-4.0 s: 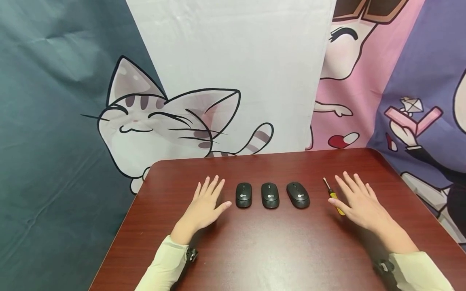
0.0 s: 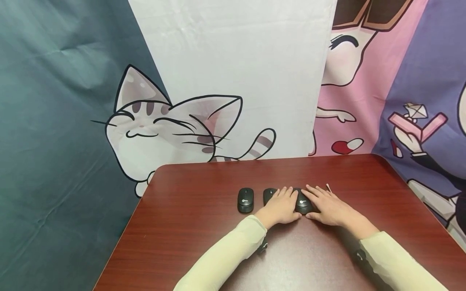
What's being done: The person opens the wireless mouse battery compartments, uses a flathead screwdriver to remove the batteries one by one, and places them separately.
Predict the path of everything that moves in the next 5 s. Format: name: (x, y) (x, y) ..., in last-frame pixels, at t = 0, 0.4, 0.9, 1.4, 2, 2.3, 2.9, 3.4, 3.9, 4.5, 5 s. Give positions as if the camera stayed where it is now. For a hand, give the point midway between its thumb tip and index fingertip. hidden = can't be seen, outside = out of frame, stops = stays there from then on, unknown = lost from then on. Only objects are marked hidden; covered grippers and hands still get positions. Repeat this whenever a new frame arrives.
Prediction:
black wireless mouse: (304, 201) (303, 201) (301, 193) (288, 201) (276, 212) (275, 218) (271, 224) stops
black battery cover: hidden hidden hidden hidden (278, 199) (276, 203) (273, 210) (273, 211) (275, 210) (279, 206) (278, 206)
left hand: (300, 204) (298, 202) (298, 195) (285, 199) (273, 204) (271, 209) (268, 209) (268, 210) (269, 210) (274, 217) (272, 217)
right hand: (305, 204) (304, 203) (305, 193) (293, 196) (281, 205) (279, 209) (274, 215) (275, 216) (277, 215) (279, 212) (280, 206)

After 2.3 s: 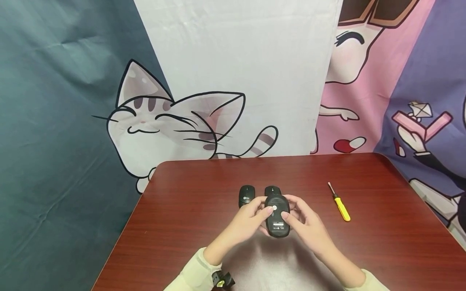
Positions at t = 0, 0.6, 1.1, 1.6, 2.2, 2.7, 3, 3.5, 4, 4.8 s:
black wireless mouse: (277, 216) (273, 222) (273, 223) (275, 223) (278, 221) (276, 221) (275, 223) (276, 224) (275, 224) (273, 225)
black battery cover: (279, 201) (276, 208) (276, 209) (278, 208) (281, 205) (280, 204) (279, 204) (279, 204) (279, 201) (298, 187)
left hand: (274, 207) (270, 207) (271, 208) (272, 208) (276, 215) (275, 215) (275, 216) (275, 218) stops
right hand: (281, 207) (277, 213) (278, 214) (280, 213) (282, 210) (283, 204) (280, 203) (278, 206) (280, 203) (299, 187)

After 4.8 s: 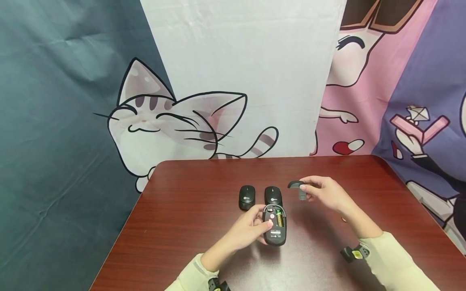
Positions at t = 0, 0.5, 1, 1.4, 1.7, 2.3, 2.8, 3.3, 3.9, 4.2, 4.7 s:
black wireless mouse: (275, 225) (274, 225) (274, 226) (274, 227) (275, 227) (275, 227) (274, 224) (271, 224) (269, 222) (268, 220) (266, 217)
black battery cover: (299, 187) (307, 188) (309, 192) stops
left hand: (273, 218) (272, 218) (272, 220) (273, 220) (274, 221) (273, 222) (272, 217) (268, 216) (268, 212) (266, 213) (264, 215)
right hand: (300, 187) (308, 189) (309, 192) (310, 193) (311, 192) (311, 191) (309, 188) (323, 194) (336, 199) (339, 202) (340, 206)

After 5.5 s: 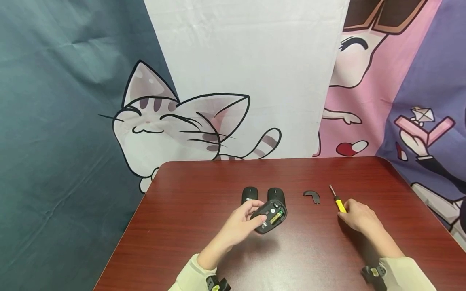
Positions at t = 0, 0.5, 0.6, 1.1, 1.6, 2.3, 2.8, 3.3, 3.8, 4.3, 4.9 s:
black wireless mouse: (269, 217) (269, 214) (269, 214) (268, 213) (269, 211) (276, 210) (279, 211) (278, 212) (279, 212) (277, 212) (273, 213)
yellow-handled screwdriver: (340, 205) (343, 194) (343, 193) (345, 183) (346, 189) (336, 198) (326, 208) (318, 210) (308, 212) (318, 205) (319, 207)
gold and green battery: (277, 217) (276, 217) (276, 217) (275, 218) (277, 215) (284, 214) (286, 215) (286, 216) (287, 216) (285, 217) (279, 216)
right hand: (345, 213) (351, 200) (352, 196) (354, 183) (356, 187) (344, 196) (330, 206) (320, 209) (307, 213) (322, 204) (330, 204)

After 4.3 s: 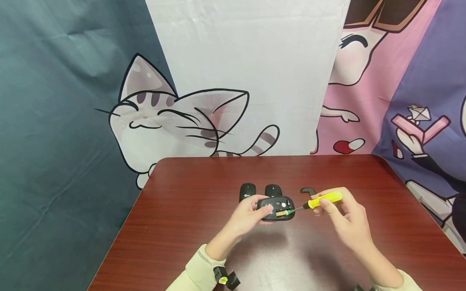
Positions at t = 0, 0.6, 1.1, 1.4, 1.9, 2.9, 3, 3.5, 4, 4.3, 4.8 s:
black wireless mouse: (275, 209) (271, 209) (271, 209) (272, 210) (269, 210) (266, 213) stops
yellow-handled screwdriver: hidden hidden hidden hidden hidden (333, 202) (334, 202) (340, 199) (348, 200) stops
gold and green battery: (284, 213) (278, 212) (279, 211) (279, 213) (277, 214) (273, 217) stops
left hand: (272, 206) (268, 205) (267, 205) (268, 207) (266, 207) (263, 210) stops
right hand: (321, 201) (328, 201) (329, 199) (329, 200) (332, 196) (332, 199) (334, 199) (342, 201) (349, 202) stops

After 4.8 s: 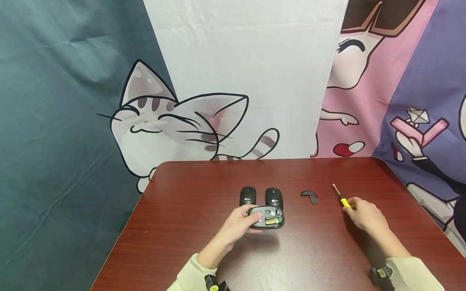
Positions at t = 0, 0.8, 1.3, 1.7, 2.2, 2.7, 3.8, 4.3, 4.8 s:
right hand: (349, 206) (347, 210) (338, 204) (326, 204) (317, 205) (309, 209) (296, 215) (291, 217) (288, 219)

